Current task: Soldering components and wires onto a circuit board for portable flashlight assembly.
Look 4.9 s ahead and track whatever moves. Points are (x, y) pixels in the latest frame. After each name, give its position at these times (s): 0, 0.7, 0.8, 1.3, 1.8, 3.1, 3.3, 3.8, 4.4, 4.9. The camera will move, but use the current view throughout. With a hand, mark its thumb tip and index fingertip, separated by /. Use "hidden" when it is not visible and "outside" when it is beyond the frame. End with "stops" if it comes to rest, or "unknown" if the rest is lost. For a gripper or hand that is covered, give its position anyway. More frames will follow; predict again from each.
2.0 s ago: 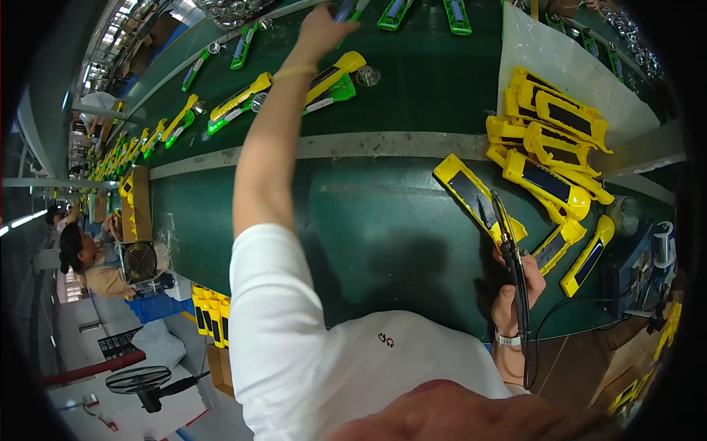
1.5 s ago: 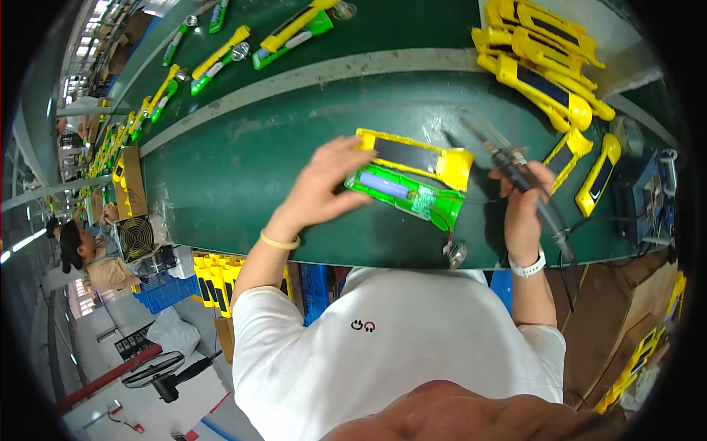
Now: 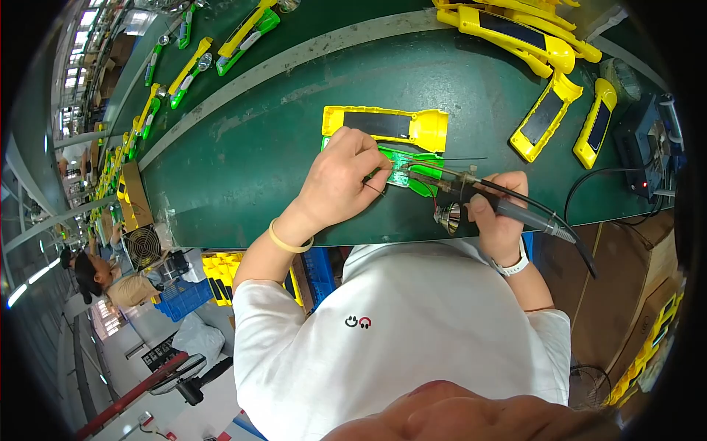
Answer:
soldering iron with solder feed tube: (492, 201) (499, 201) (496, 202) (492, 209) (509, 208) (507, 141) (498, 141) (506, 128) (492, 115) (447, 134)
yellow flashlight cover with solar panel: (384, 126) (384, 126) (384, 126) (384, 126) (384, 126) (384, 126) (384, 126) (384, 126) (387, 130) (369, 125)
left hand: (382, 173)/(382, 169) (354, 193)/(339, 188) (368, 192)/(366, 181) (374, 185)/(386, 175) (374, 184)/(386, 174) (393, 139)/(396, 134) (394, 140)/(397, 134) (395, 138)/(397, 133) (376, 157)/(372, 143) (337, 135)/(339, 128)
right hand: (468, 197)/(491, 186) (486, 198)/(503, 187) (482, 200)/(499, 189) (475, 206)/(496, 199) (496, 205)/(507, 190) (481, 135)/(497, 129) (469, 141)/(486, 132) (495, 128)/(507, 119) (473, 111)/(485, 102) (424, 133)/(444, 123)

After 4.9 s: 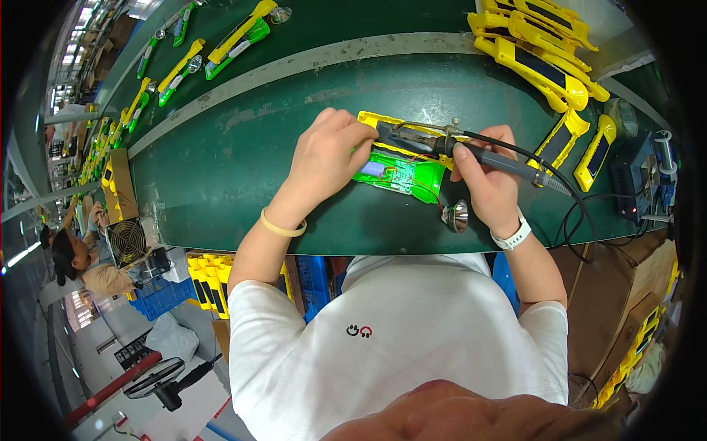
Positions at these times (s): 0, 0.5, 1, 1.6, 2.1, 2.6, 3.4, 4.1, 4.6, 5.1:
soldering iron with solder feed tube: (477, 155) (455, 153) (555, 173) (573, 166) (567, 182) (542, 168) (520, 144) (525, 192) (511, 199) (508, 203)
green flashlight housing with circuit board: (392, 174) (392, 174) (392, 174) (392, 174) (386, 187) outside (293, 10) stops
yellow flashlight cover with solar panel: (407, 138) (397, 136) (414, 143) (416, 145) (406, 166) outside outside stops
green flashlight housing with circuit board: hidden hidden hidden outside outside outside (405, 155) (409, 165) stops
yellow flashlight cover with solar panel: (558, 143) (558, 143) (558, 143) (517, 135) (502, 134) (482, 124) (436, 124) (415, 128) stops
left hand: (365, 143)/(368, 136) (360, 143)/(365, 137) (360, 143)/(364, 137) (362, 129)/(366, 116) (360, 191)/(367, 171) outside (375, 159)/(383, 122) (405, 188)/(411, 177) (409, 178)/(410, 170) (407, 178)/(410, 171)
right hand: (457, 153)/(475, 145) (435, 154)/(453, 147) (549, 169)/(556, 157) (576, 179)/(581, 156) (572, 185)/(571, 165) (551, 183)/(549, 163) (528, 147)/(514, 129) (527, 194)/(530, 179) (500, 196)/(516, 188) (490, 199)/(506, 191)

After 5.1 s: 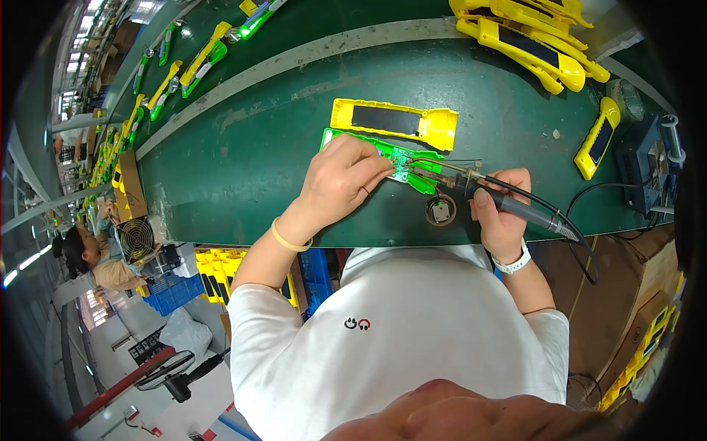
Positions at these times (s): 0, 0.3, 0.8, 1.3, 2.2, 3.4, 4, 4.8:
soldering iron with solder feed tube: (494, 197) (494, 198) (491, 197) (487, 191) (496, 193) hidden (549, 176) (491, 120)
left hand: (385, 174)/(385, 166) (383, 171)/(385, 166) (382, 168)/(379, 164) (381, 170)/(383, 165) (385, 168)/(382, 162) (374, 177)/(390, 167) (391, 176)/(394, 167) (397, 142)/(400, 135)

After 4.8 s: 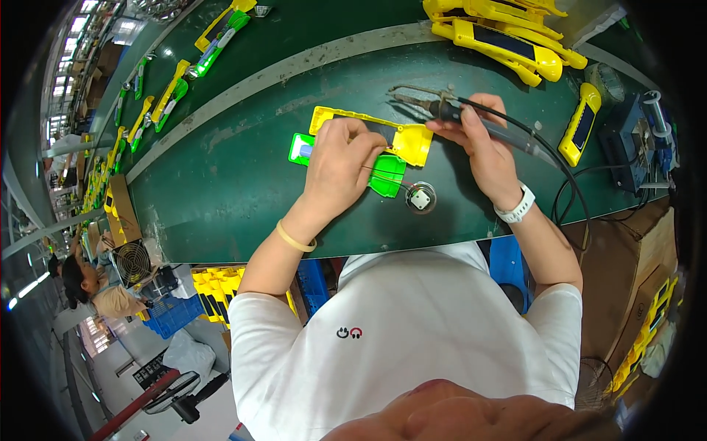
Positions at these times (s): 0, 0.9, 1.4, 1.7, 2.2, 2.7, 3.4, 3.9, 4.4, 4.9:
soldering iron with solder feed tube: (470, 120) (480, 157) (488, 163) (484, 163) (477, 156) (493, 147) (482, 138) (434, 152) (423, 146) (589, 181)
yellow flashlight cover with solar panel: (372, 132) (381, 138) (381, 138) (381, 138) (381, 138) (381, 138) (388, 142) (371, 136) (368, 136) (387, 140)
left hand: (379, 150)/(381, 143) (370, 155)/(379, 149) (377, 157)/(384, 148) (379, 161)/(388, 150) (379, 160)/(387, 150) (383, 157)/(386, 151) (352, 160)/(351, 150) (338, 140)/(339, 134) stops
right hand: (469, 114)/(467, 106) (459, 159)/(474, 149) (464, 163)/(482, 153) (462, 163)/(480, 152) (451, 156)/(469, 147) (488, 144)/(496, 135) (469, 135)/(478, 126) (416, 151)/(436, 141) (406, 148)/(423, 138) (578, 175)/(587, 166)

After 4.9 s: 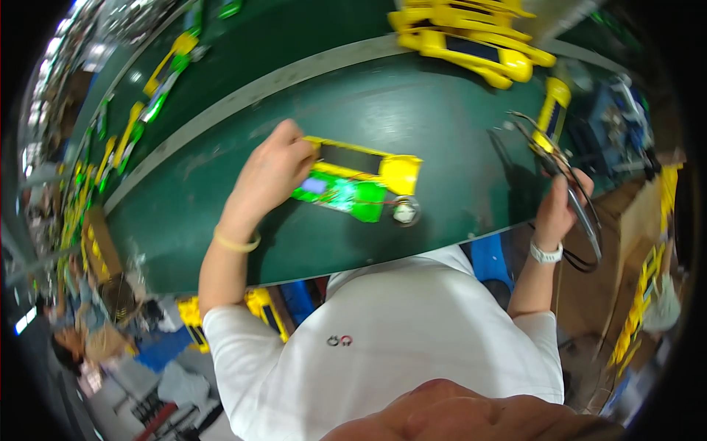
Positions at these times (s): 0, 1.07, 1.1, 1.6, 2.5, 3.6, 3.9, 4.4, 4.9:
soldering iron with solder feed tube: (566, 182) (573, 172) (569, 172) (519, 160) (490, 138) (509, 167) (475, 162) (470, 173) (476, 167)
green flashlight housing with circuit board: (337, 193) (337, 193) (337, 193) (271, 73) (234, 61) stops
yellow flashlight cover with solar panel: (359, 162) (359, 171) (360, 173) (277, 54) (241, 42) stops
green flashlight housing with circuit board: (230, 8) (230, 8) (230, 8) (230, 8) (230, 6) (374, 162) stops
yellow flashlight cover with solar panel: (551, 115) (478, 138) (478, 138) (439, 129) (413, 95) (376, 126) stops
left hand: (309, 163)/(310, 157) (305, 160)/(310, 148) (307, 176)/(310, 160) (263, 90)/(247, 64) (230, 39)/(216, 21) (352, 183)/(353, 153) (372, 177)/(373, 168) (370, 172)/(370, 165) (373, 170)/(372, 164)
right hand: (554, 177)/(563, 168) (583, 184)/(577, 161) (580, 185)/(575, 162) (532, 179)/(523, 151) (492, 147)/(488, 124) (511, 169)/(514, 151) (463, 165)/(477, 151) (448, 173)/(463, 162) (462, 166)/(473, 155)

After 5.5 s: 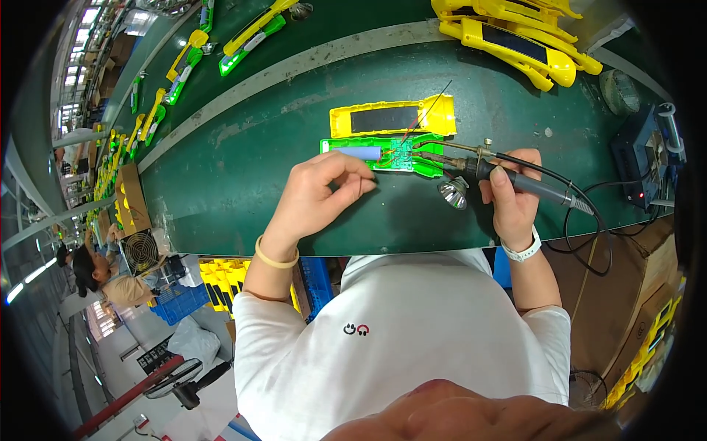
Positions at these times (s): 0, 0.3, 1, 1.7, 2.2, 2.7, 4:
soldering iron with solder feed tube: (503, 176) (503, 176) (501, 175) (546, 113) (515, 139) (515, 178) (511, 159)
yellow flashlight cover with solar panel: (392, 118) (392, 118) (392, 118) (392, 118) (392, 118) (392, 118) (415, 144)
left hand: (366, 184)/(361, 182) (379, 167)/(386, 159) (383, 171)/(393, 162) (424, 125)/(411, 116) (401, 153)/(400, 147) (401, 154)/(409, 150) (418, 162)/(421, 156)
right hand: (491, 172)/(506, 163) (492, 173)/(507, 163) (488, 170)/(501, 162) (550, 110)/(548, 100) (514, 135)/(516, 128) (499, 172)/(516, 164) (499, 157)/(510, 144)

